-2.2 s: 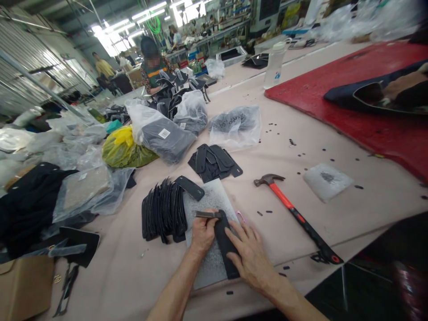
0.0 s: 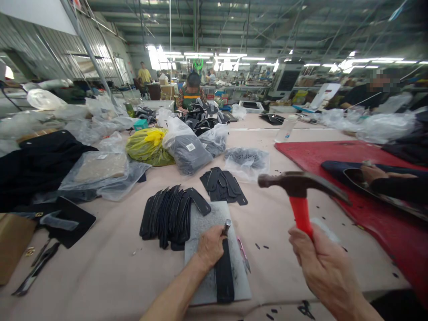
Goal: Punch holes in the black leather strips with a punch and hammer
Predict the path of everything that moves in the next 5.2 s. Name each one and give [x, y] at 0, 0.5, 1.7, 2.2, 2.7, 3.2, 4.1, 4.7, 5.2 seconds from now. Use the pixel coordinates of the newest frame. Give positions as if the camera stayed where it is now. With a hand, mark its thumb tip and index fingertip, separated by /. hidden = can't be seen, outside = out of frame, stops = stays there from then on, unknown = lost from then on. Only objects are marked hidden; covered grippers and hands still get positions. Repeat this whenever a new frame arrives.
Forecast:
claw hammer with red and black handle: [304, 223] [277, 243] [284, 254] stops
metal hole punch: [227, 227] [226, 232] [209, 215] [202, 230] [210, 228] [213, 231] [215, 233] [216, 234] [220, 234]
black leather strip: [224, 267] [224, 267] [222, 264] [220, 228] [221, 226] stops
left hand: [221, 237]/[226, 238] [221, 237]/[225, 238] [216, 223]/[217, 224] [212, 238]/[215, 237] [216, 237]/[220, 235] [220, 238]/[225, 236] stops
right hand: [284, 237]/[287, 244] [279, 244]/[289, 255] [225, 304]/[221, 262] [227, 252]/[220, 225] [225, 251]/[221, 227] [227, 249]/[228, 231] [229, 249]/[229, 230] [230, 249]/[229, 230] [249, 248]/[248, 231]

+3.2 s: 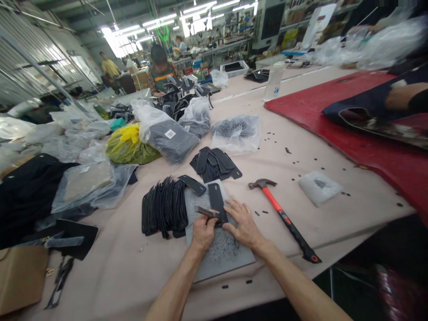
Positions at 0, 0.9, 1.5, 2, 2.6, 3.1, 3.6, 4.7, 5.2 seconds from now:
claw hammer with red and black handle: [283, 215] [283, 215] [283, 215] [283, 215] [280, 219] [296, 202] [278, 210] [283, 212] [283, 212]
metal hole punch: [207, 212] [209, 214] [211, 214] [216, 213] [222, 213] [224, 211] [222, 211] [193, 204] [188, 216]
left hand: [215, 217]/[219, 214] [217, 217]/[220, 214] [218, 217]/[222, 214] [219, 218]/[223, 213] [219, 220]/[222, 220] [219, 220]/[223, 220] [219, 220]/[222, 220] [205, 210]/[207, 211] [197, 216]/[200, 214]
right hand: [225, 225]/[223, 207] [227, 224]/[224, 207] [227, 224]/[224, 207] [246, 218]/[242, 203] [271, 202]/[271, 211] [278, 220]/[283, 228] [278, 213]/[284, 222] [230, 223]/[222, 215] [219, 213]/[221, 198]

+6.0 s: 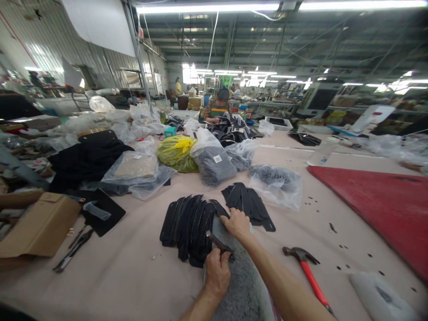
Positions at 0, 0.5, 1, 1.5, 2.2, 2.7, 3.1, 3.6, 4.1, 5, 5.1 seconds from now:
claw hammer with red and black handle: [314, 284] [314, 284] [314, 284] [314, 284] [314, 284] [314, 284] [314, 284] [325, 307] [392, 295] [342, 305] [343, 295]
metal hole punch: [219, 243] [216, 244] [231, 246] [248, 255] [243, 249] [248, 254] [250, 253] [253, 258] [255, 252] [257, 258] [256, 251]
black leather strip: [221, 212] [252, 258] [253, 313] [253, 308] [253, 300] [254, 301] [256, 301] [255, 305] stops
left hand: [225, 253]/[229, 254] [225, 251]/[227, 252] [242, 258]/[242, 259] [253, 262]/[257, 263] [253, 259]/[256, 259] [255, 261]/[258, 261] [254, 260]/[258, 260] [251, 262]/[256, 262] [250, 262]/[256, 266] stops
right hand: [225, 217]/[230, 213] [257, 259]/[254, 245] outside/[258, 287] outside/[261, 277] [262, 313]/[260, 279] [263, 315]/[260, 280] [263, 314]/[261, 281] [328, 314]/[327, 311] [375, 299]/[372, 309] [357, 313]/outside [345, 303]/outside

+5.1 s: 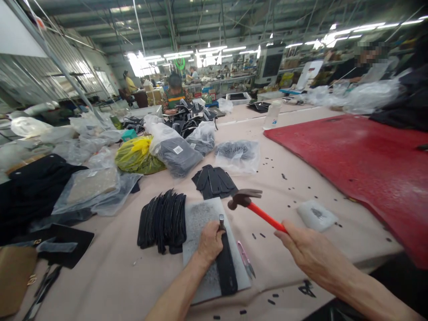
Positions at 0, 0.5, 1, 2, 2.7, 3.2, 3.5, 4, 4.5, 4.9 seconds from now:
claw hammer with red and black handle: [280, 228] [277, 241] stops
metal hole punch: [221, 222] [218, 229] [202, 224] [201, 230] [205, 231] [202, 230] [202, 230] [199, 229] [191, 235] [194, 237]
black leather strip: [225, 263] [225, 265] [222, 257] [219, 248] [214, 249] [215, 249] [215, 249] [215, 249] [213, 240] [214, 230]
left hand: [218, 233]/[222, 236] [218, 232]/[222, 233] [210, 230]/[212, 231] [207, 238]/[211, 234] [208, 239]/[212, 237] [208, 238]/[211, 238] [208, 237]/[211, 236] [207, 236]/[210, 238] [201, 240]/[203, 239] [204, 241]/[207, 241]
right hand: [273, 235]/[282, 244] [230, 278]/[226, 244] [227, 294]/[219, 247] [217, 226]/[213, 223] [223, 225]/[222, 228] [298, 281]/[294, 275] unknown

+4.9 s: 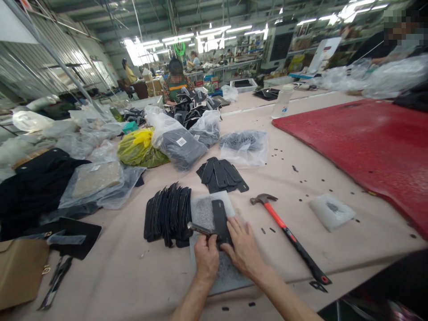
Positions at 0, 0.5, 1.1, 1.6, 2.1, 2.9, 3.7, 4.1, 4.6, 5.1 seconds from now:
metal hole punch: [202, 230] [205, 222] [209, 222] [212, 228] [215, 227] [213, 222] [212, 224] [211, 226] [216, 224] [218, 223]
black leather strip: [222, 223] [219, 217] [218, 213] stops
left hand: [212, 234]/[215, 234] [213, 227]/[216, 226] [217, 227]/[218, 223] [216, 232]/[221, 226] [218, 231]/[222, 225] [217, 226]/[221, 222] stops
right hand: [226, 244]/[225, 224] [229, 239]/[226, 224] [228, 236]/[224, 221] [228, 236]/[225, 221] [228, 236]/[224, 221] [228, 237]/[224, 220] [228, 236]/[224, 219] [228, 235]/[224, 220] [229, 235]/[224, 220] [258, 225]/[258, 213]

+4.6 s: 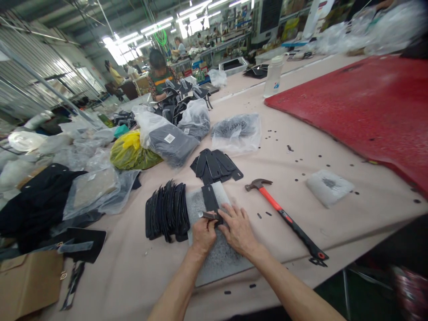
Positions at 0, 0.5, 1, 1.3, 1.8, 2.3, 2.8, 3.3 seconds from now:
claw hammer with red and black handle: [284, 214] [284, 214] [278, 223] [277, 198] [262, 213] [252, 219] [275, 217] [282, 223]
right hand: [224, 225]/[218, 211] [250, 212]/[249, 200] [266, 216]/[268, 218] [262, 208]/[266, 215] [248, 224]/[256, 231] [248, 221]/[261, 228] [273, 215]/[276, 224] [223, 223]/[214, 214]

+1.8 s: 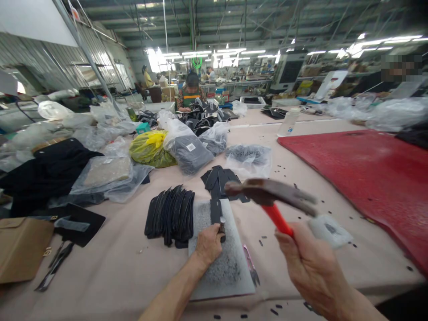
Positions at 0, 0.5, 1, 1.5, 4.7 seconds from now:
claw hammer with red and black handle: [288, 234] [271, 239] [279, 248] [284, 256] [284, 256]
metal hole punch: [222, 225] [223, 229] [217, 225] [212, 225] [211, 224]
left hand: [219, 235]/[222, 235] [219, 234]/[222, 234] [218, 234]/[221, 233] [216, 230]/[220, 228] [213, 229]/[217, 226]
right hand: [276, 239]/[280, 248] [270, 238]/[279, 248] [278, 245]/[279, 255] [228, 240]/[222, 229] [247, 245]/[249, 256]

